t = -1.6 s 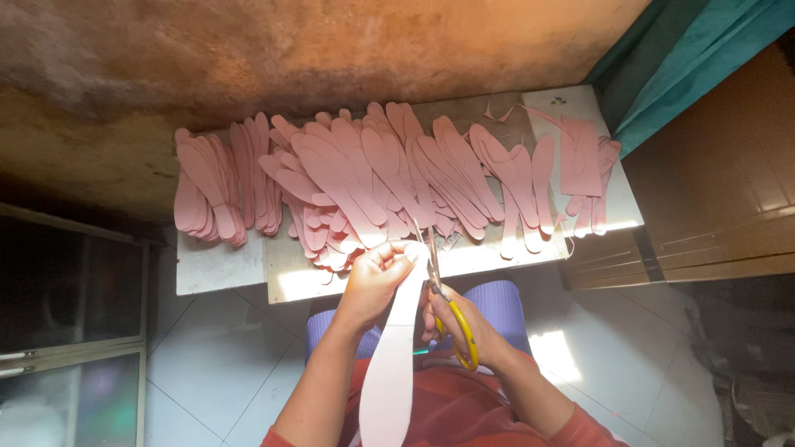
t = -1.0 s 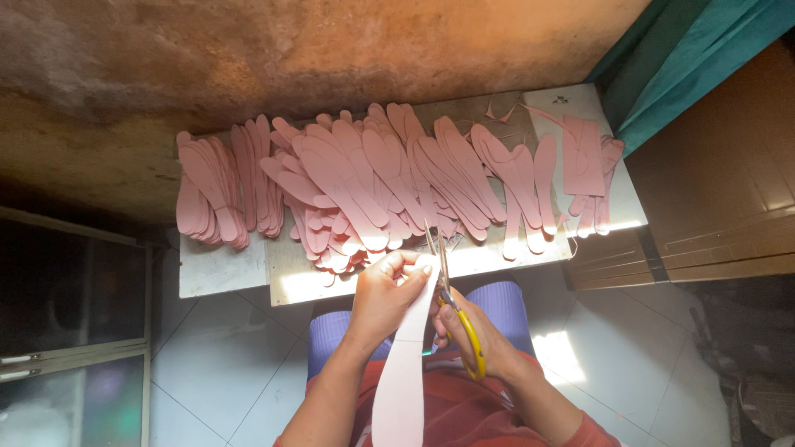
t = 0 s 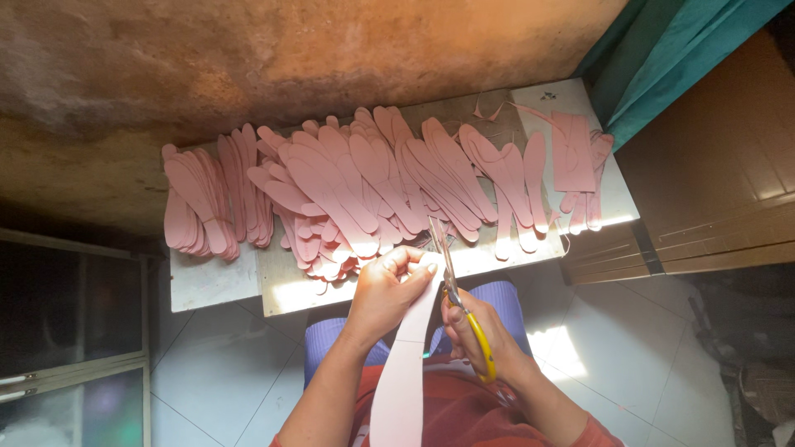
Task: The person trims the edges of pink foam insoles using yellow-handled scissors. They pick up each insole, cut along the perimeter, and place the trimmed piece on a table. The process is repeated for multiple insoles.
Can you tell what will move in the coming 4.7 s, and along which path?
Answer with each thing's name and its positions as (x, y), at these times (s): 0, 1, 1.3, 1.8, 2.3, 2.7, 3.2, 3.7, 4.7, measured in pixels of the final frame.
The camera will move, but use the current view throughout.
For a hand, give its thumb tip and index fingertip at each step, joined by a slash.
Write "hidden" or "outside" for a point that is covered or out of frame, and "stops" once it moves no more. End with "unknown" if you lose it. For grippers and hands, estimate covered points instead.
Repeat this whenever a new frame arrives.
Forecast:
pink foam insole: (405, 360) (376, 335) (376, 332) (360, 321) (353, 309) (351, 292) (354, 295) (347, 279) (337, 201)
left hand: (432, 269)/(431, 266) (419, 281)/(426, 251) (421, 279)/(427, 250) (412, 279)/(428, 254) (413, 279)/(427, 257) (421, 272)/(417, 245) (440, 275)/(445, 273) (438, 272)/(440, 264) (414, 251)/(410, 240)
right hand: (451, 305)/(448, 323) (453, 298)/(433, 285) (461, 299)/(437, 301) (463, 301)/(437, 302) (469, 307)/(449, 320) (457, 311)/(449, 322) (468, 314)/(438, 301) (465, 320)/(439, 300) (451, 307)/(444, 324)

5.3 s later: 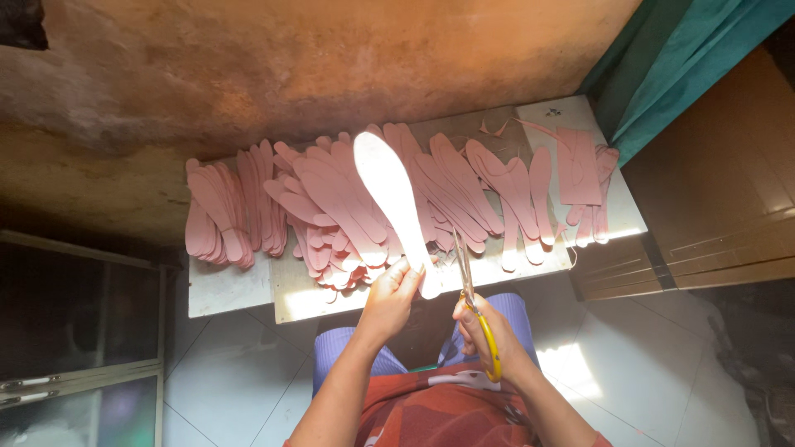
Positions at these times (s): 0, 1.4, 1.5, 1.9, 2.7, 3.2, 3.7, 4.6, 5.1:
yellow-handled scissors: (472, 300) (514, 224) (533, 225) (551, 256) (452, 310) (452, 310) (458, 306) (460, 311) (462, 313)
pink foam insole: (396, 205) (356, 212) stops
pink foam insole with pen mark: (465, 184) (466, 182) (461, 191) (438, 267) (405, 353) (387, 364) (402, 361) stops
left hand: (419, 267)/(433, 262) (417, 307)/(414, 284) (426, 302)/(425, 281) (484, 301)/(479, 259) (425, 280)/(428, 269) (427, 287)/(429, 279) (436, 282)/(439, 276) (437, 286)/(439, 284) (436, 288)/(436, 284)
right hand: (459, 307)/(457, 318) (496, 215)/(520, 207) (505, 212)/(529, 210) (510, 275)/(535, 265) (450, 318)/(434, 323) (449, 321)/(445, 332) (453, 315)/(449, 327) (450, 321)/(453, 325) (460, 325)/(454, 332)

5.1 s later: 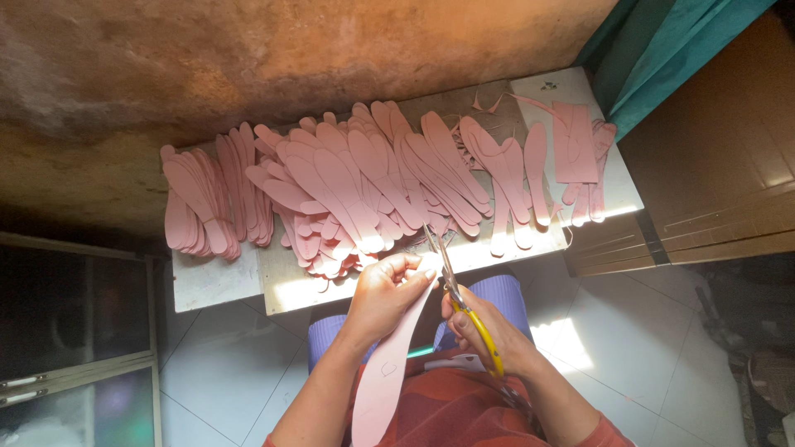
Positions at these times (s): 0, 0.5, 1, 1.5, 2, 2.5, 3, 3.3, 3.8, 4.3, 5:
yellow-handled scissors: (457, 299) (457, 299) (456, 296) (457, 296) (457, 295) (459, 293) (455, 267) (455, 277) (456, 279) (455, 283) (458, 290)
pink foam insole with pen mark: (393, 353) (398, 354) (402, 350) (397, 351) (399, 349) (401, 349) (379, 300) (375, 312) (384, 327) (364, 317) (354, 310)
left hand: (430, 275)/(431, 270) (432, 273)/(433, 273) (436, 271)/(436, 269) (433, 271)/(435, 268) (433, 269)/(435, 269) (437, 269)/(438, 266) (435, 252)/(455, 259) (422, 255)/(442, 288) (425, 267)/(428, 247) (415, 262)/(418, 242) (419, 266)/(425, 248)
right hand: (456, 312)/(449, 317) (453, 310)/(451, 318) (459, 310)/(446, 318) (451, 307)/(447, 310) (454, 307)/(452, 314) (455, 305)/(453, 315) (457, 272)/(437, 296) (454, 282)/(429, 290) (460, 291)/(435, 270) (461, 295)/(441, 307) (469, 302)/(445, 313)

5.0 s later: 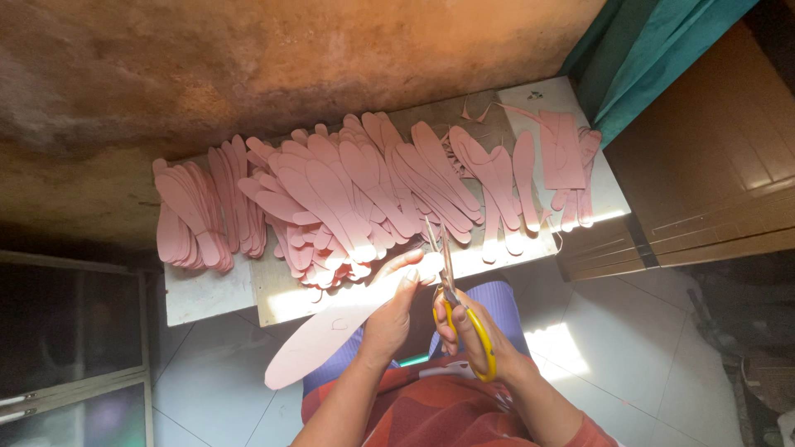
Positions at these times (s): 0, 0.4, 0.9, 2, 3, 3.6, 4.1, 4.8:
pink foam insole with pen mark: (348, 319) (342, 309) (343, 278) (344, 265) (347, 249) (347, 249) (349, 236) (354, 229)
left hand: (412, 274)/(418, 256) (406, 271)/(415, 255) (427, 264)/(432, 277) (433, 269)/(431, 271) stops
right hand: (462, 308)/(439, 321) (463, 312)/(448, 328) (454, 306)/(436, 312) (461, 314)/(441, 316) (449, 314)/(442, 302) (453, 312)/(439, 309) (452, 315)/(449, 324) (452, 321)/(449, 328)

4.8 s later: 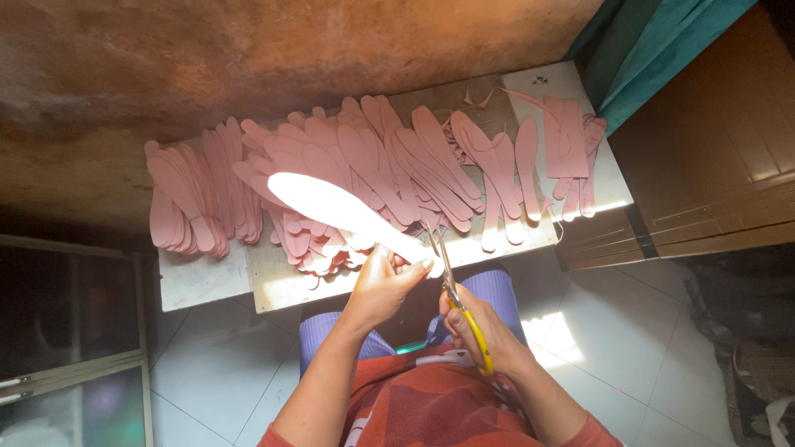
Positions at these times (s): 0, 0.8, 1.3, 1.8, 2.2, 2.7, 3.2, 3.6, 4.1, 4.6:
pink foam insole with pen mark: (352, 216) (362, 207) (377, 196) (378, 196) (378, 195) (389, 198) (388, 195) (385, 196) (397, 201) (392, 203)
left hand: (429, 263)/(429, 257) (424, 266)/(419, 251) (418, 254)/(414, 237) (417, 253)/(413, 237) (416, 250)/(412, 239) (422, 259)/(416, 246) (423, 255)/(414, 244) (422, 254)/(414, 243) (430, 256)/(425, 247) (426, 259)/(414, 256)

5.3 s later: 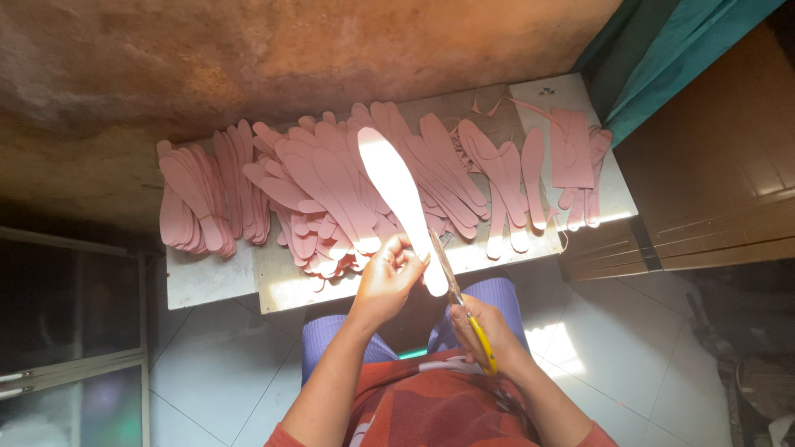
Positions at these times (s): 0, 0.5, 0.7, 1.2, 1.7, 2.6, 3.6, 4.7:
yellow-handled scissors: (460, 299) (487, 284) (485, 280) (473, 298) (468, 290) (515, 240) (482, 294) (446, 308)
pink foam insole with pen mark: (402, 202) (411, 213) (421, 217) (408, 242) (365, 254) (329, 199) (329, 199) hidden
pink foam insole: (497, 214) (497, 214) (497, 214) (497, 214) (497, 214) (507, 203) (403, 211) (346, 216)
left hand: (429, 256)/(426, 245) (437, 261)/(434, 253) (443, 261)/(446, 261) (409, 243)/(411, 239) (342, 208)/(345, 199) (423, 324)/(423, 304) (434, 267)/(434, 253) (413, 267)/(404, 250)
right hand: (453, 301)/(455, 325) (446, 294)/(451, 291) (445, 297)/(459, 289) (434, 307)/(447, 296) (434, 289)/(447, 289) (473, 236)/(516, 231) (460, 296)/(465, 286) (442, 317)/(430, 325)

